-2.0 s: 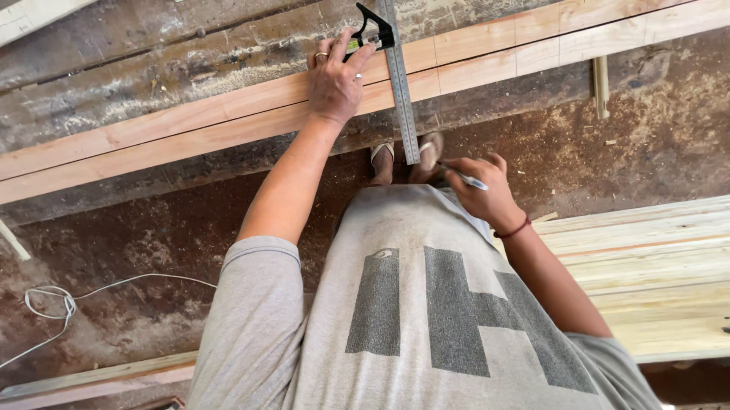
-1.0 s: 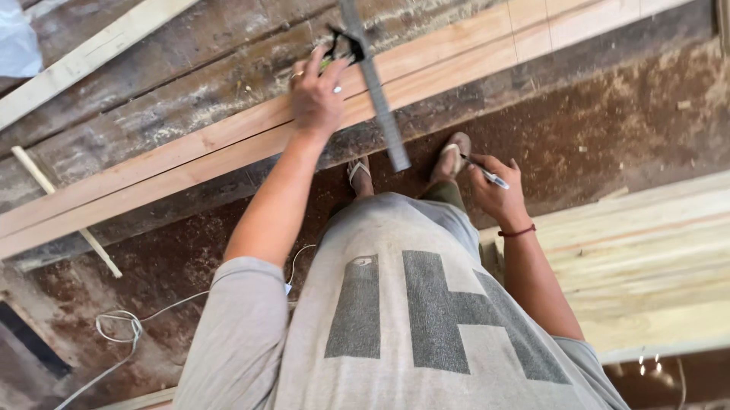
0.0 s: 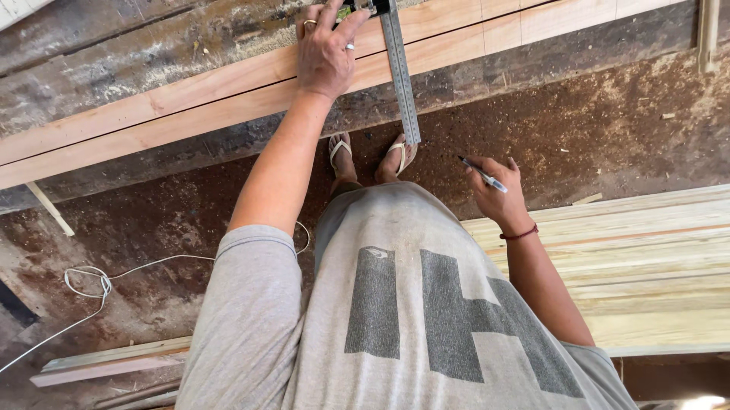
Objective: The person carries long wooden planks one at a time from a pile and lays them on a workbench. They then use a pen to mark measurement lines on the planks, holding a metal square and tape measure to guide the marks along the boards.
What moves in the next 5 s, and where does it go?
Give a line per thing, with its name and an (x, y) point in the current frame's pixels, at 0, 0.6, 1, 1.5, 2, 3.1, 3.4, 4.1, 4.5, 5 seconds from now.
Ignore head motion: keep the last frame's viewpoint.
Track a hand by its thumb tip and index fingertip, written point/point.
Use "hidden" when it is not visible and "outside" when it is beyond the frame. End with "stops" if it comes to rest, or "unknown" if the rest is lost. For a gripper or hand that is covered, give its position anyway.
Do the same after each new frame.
metal combination square: (391, 28) (391, 29) (392, 28) (393, 27) (397, 24) (149, 102) (163, 103) (162, 104) stops
white and black pen: (484, 175) (481, 171) (475, 166) (428, 35) (482, 207) (273, 201) (262, 203) (200, 187) (158, 137) (180, 138)
left hand: (343, 35)/(363, 15) (346, 30)/(365, 13) (348, 31)/(366, 13) (345, 39)/(366, 16) (355, 28)/(371, 12) (114, 102)/(124, 95) (128, 102)/(139, 95) (125, 103)/(136, 94) stops
right hand: (470, 169)/(468, 162) (465, 166)/(464, 159) (460, 158)/(459, 150) (413, 28)/(410, 14) (463, 198)/(463, 192) (260, 198)/(264, 189) (249, 201)/(253, 190) (182, 172)/(180, 165) (147, 130)/(137, 117) (164, 130)/(164, 126)

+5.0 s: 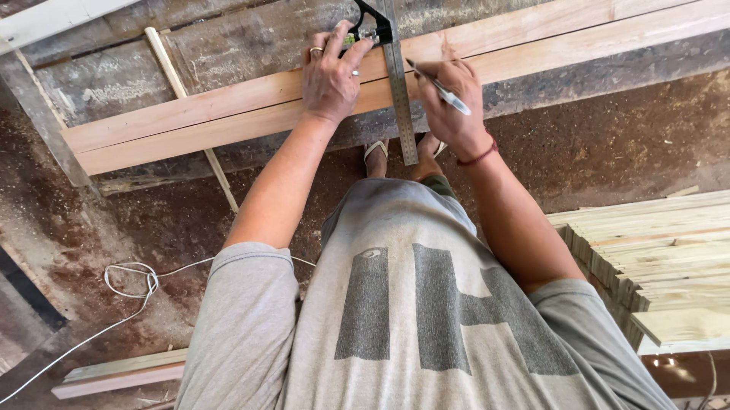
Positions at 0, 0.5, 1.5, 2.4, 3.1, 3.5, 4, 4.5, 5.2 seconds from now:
metal combination square: (392, 57) (393, 56) (380, 57) (383, 59) (384, 58) (308, 76) (330, 70) stops
white and black pen: (441, 90) (446, 142) (463, 157) (443, 133) (448, 178) (457, 175) (436, 179) (430, 180) (428, 177)
left hand: (349, 57)/(367, 43) (349, 53)/(368, 43) (340, 53)/(355, 45) (338, 61)/(359, 46) (342, 49)/(362, 40) (271, 63)/(284, 59) (290, 61)/(306, 54) (297, 66)/(313, 56) (297, 69)/(313, 57)
right hand: (426, 80)/(423, 76) (432, 133)/(427, 134) (447, 148)/(445, 139) (429, 122)/(424, 112) (432, 171)/(431, 166) (441, 170)/(441, 163) (420, 175)/(419, 168) (412, 175)/(411, 169) (409, 172)/(411, 166)

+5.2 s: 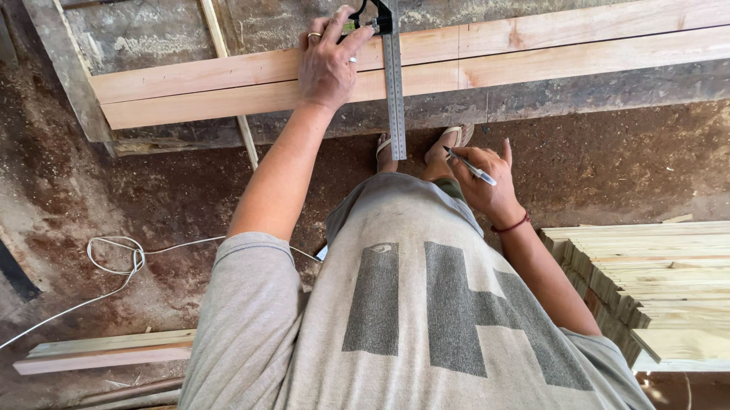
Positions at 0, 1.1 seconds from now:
white and black pen: (471, 167) (426, 76)
right hand: (453, 161)/(453, 155) (413, 67)/(411, 56)

